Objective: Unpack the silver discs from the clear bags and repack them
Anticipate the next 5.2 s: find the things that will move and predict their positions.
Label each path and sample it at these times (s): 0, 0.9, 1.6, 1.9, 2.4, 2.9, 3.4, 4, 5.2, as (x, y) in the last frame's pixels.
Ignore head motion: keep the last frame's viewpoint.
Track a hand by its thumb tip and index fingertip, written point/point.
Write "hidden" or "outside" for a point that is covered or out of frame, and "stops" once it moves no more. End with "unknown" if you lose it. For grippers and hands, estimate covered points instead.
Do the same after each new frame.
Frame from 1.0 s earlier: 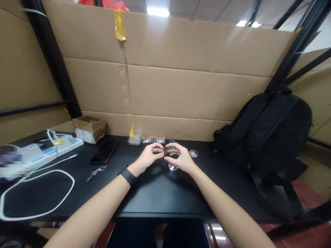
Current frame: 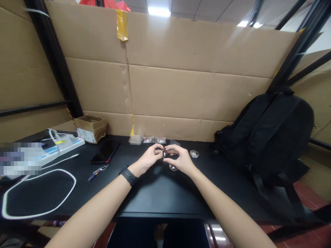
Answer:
silver disc: (164, 154) (166, 149) stops
right hand: (164, 160)/(165, 150) (169, 151)/(165, 149) (169, 152)/(168, 147) (169, 151)/(169, 145) (169, 154)/(167, 146) (169, 154)/(168, 148) (169, 153)/(167, 146) (169, 154)/(168, 150) (175, 149)/(173, 150)

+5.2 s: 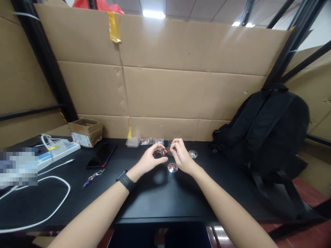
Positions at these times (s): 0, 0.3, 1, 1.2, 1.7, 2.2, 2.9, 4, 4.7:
silver disc: (163, 152) (164, 156) (163, 169) (163, 169) (164, 170) (165, 151) (166, 152) (185, 144) (184, 149)
silver disc: (173, 167) (173, 167) (171, 168) (172, 167) (174, 160) (173, 149) (168, 152) (185, 144) (184, 149)
small clear plastic bag: (169, 146) (169, 146) (169, 146) (169, 146) (169, 146) (169, 146) (169, 146) (169, 146) (179, 157)
small red plastic piece: (166, 152) (167, 155) (162, 165) (163, 167) (163, 159) (163, 151) hidden hidden hidden
left hand: (168, 159)/(166, 150) (166, 158)/(170, 151) (161, 166)/(161, 167) (162, 166)/(161, 168) (164, 165)/(163, 167) (163, 152)/(164, 153) (163, 152)/(164, 152) (170, 162)/(170, 157) (175, 166)/(175, 166)
right hand: (172, 150)/(170, 152) (171, 152)/(169, 153) (172, 169)/(170, 167) (173, 167)/(172, 167) (176, 158)/(176, 160) (175, 149)/(175, 148) (169, 153)/(169, 152) (185, 150)/(188, 133) (186, 156)/(184, 139)

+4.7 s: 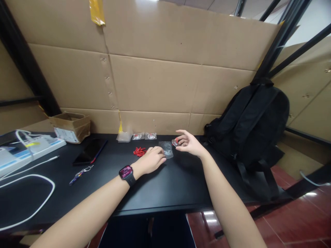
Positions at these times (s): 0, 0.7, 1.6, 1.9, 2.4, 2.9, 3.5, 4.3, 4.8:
silver disc: (176, 143) (171, 153) (168, 152) (167, 152) (167, 152) (165, 153) (164, 152) hidden hidden
silver disc: (176, 143) (171, 153) (168, 152) (167, 152) (167, 152) (165, 153) (164, 152) hidden hidden
small clear plastic bag: (166, 149) (158, 148) (156, 145) (154, 145) (155, 148) stops
left hand: (166, 159)/(167, 159) (165, 160)/(167, 156) (161, 162)/(163, 155) (162, 164)/(164, 157) (163, 166)/(168, 158) (163, 166)/(168, 159) (163, 168)/(168, 160) (161, 168)/(166, 161) (161, 170)/(167, 163)
right hand: (177, 150)/(176, 133) (171, 158)/(170, 154) (168, 157)/(168, 154) (167, 157)/(167, 153) (168, 156)/(168, 152) (168, 156)/(166, 153) (166, 155)/(167, 152) (163, 152)/(163, 146) (163, 152)/(160, 145)

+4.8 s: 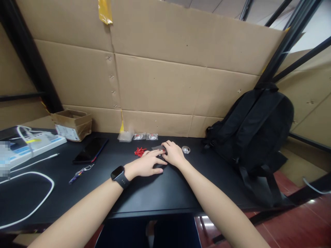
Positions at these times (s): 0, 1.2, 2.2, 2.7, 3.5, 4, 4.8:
silver disc: hidden (161, 149) (164, 154) (165, 152) (165, 139) (162, 137) (163, 137)
silver disc: hidden (161, 149) (164, 154) (165, 152) (166, 140) (163, 137) hidden
small clear plastic bag: (158, 149) (162, 153) (164, 154) (165, 152) (165, 139) (162, 137) (163, 137)
left hand: (162, 171)/(168, 164) (158, 158)/(159, 151) (160, 153)/(161, 154) (160, 152)/(160, 155) (139, 135)/(140, 132) (132, 142)/(133, 143) (141, 149)/(144, 146)
right hand: (164, 153)/(162, 146) (171, 154)/(167, 148) (171, 152)/(166, 155) (168, 159)/(163, 151) (167, 140)/(168, 138) (166, 138)/(168, 134) (185, 153)/(182, 145)

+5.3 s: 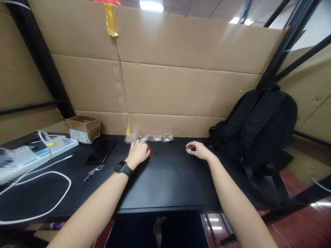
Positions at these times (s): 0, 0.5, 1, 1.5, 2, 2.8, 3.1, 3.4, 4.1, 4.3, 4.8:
silver disc: (189, 149) (189, 147) (178, 147) (178, 148) (167, 149) (165, 149) stops
small red plastic piece: hidden hidden hidden (153, 146) (165, 150) stops
left hand: (150, 149)/(149, 151) (149, 148)/(149, 150) (152, 148)/(153, 147) (152, 149)/(154, 147) (164, 150)/(165, 151) (164, 151)/(165, 152) (163, 152)/(164, 153) (164, 151)/(162, 152) (166, 150)/(162, 145) (165, 149)/(164, 149) (166, 149)/(166, 151)
right hand: (190, 153)/(186, 147) (188, 151)/(185, 145) (177, 152)/(174, 147) (177, 152)/(175, 147) (170, 154)/(169, 144) (167, 156)/(168, 144) (166, 157)/(167, 145) (165, 157)/(166, 146) (165, 154)/(165, 148) stops

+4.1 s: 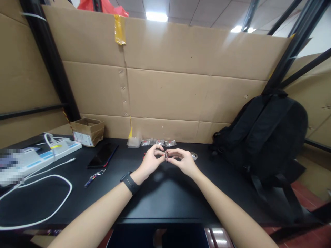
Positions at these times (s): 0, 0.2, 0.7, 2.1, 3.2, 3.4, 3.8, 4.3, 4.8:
silver disc: (166, 156) (166, 155) (167, 155) (168, 164) (169, 167) (170, 165) stops
small red plastic piece: (166, 156) (166, 155) (167, 155) (169, 161) (170, 163) (172, 162) stops
left hand: (168, 156)/(164, 151) (167, 155)/(166, 154) (168, 155)/(169, 157) (169, 162)/(168, 164) (169, 164)/(169, 164) (154, 149)/(160, 146) (150, 157)/(153, 156) (136, 143)/(141, 139) (135, 144)/(136, 143)
right hand: (168, 161)/(167, 154) (169, 159)/(168, 153) (169, 159)/(169, 154) (171, 160)/(170, 161) (171, 164)/(169, 159) (173, 163)/(170, 158) (173, 161)/(172, 157) (179, 158)/(177, 155) (173, 162)/(173, 163)

